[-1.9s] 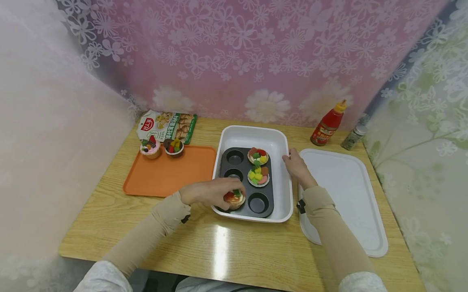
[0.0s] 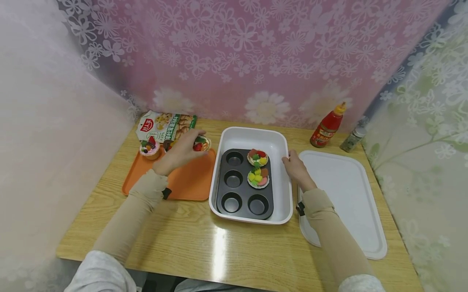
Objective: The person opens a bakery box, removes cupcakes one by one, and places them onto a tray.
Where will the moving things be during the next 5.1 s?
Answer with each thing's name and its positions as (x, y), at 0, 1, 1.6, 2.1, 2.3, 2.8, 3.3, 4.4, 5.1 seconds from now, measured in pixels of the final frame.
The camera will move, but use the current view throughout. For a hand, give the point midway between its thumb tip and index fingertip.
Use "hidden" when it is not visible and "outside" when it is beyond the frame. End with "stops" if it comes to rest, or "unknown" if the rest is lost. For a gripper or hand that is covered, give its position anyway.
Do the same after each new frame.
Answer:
left hand: (213, 143) (210, 144) (210, 144) (209, 146) (214, 143) (243, 134) (262, 145) (265, 159) (266, 160)

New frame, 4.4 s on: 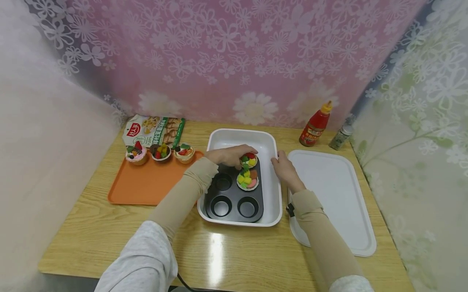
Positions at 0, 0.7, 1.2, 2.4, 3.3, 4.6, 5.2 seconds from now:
cupcake with red, yellow and dark green toppings: (249, 161) (249, 160) (249, 159) (245, 151) (221, 141) (165, 144) (147, 157)
left hand: (254, 160) (255, 161) (255, 160) (254, 152) (231, 141) (176, 143) (158, 157)

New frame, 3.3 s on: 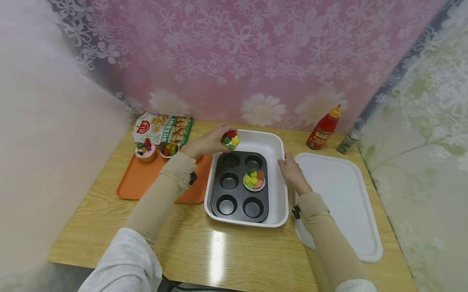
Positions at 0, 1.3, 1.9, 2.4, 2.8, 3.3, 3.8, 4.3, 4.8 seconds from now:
cupcake with red, yellow and dark green toppings: (230, 140) (174, 141) (156, 153) (151, 164) (154, 169) stops
left hand: (239, 141) (185, 141) (168, 154) (162, 164) (164, 169) (165, 169) (172, 154) (218, 131) (254, 150)

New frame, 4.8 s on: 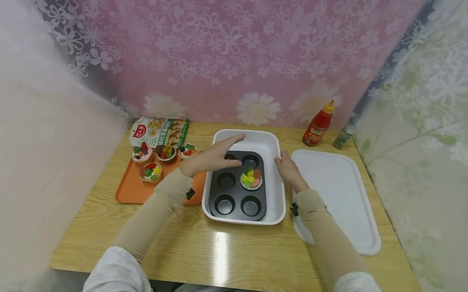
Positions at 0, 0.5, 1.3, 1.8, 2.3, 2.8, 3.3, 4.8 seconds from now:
cupcake with yellow, light green and pink toppings: (251, 179) (251, 179) (251, 179) (251, 179) (253, 180) (253, 180) (255, 177) (222, 157)
left hand: (249, 149) (262, 160) (266, 176) (262, 181) (262, 182) (261, 181) (262, 179) (232, 155)

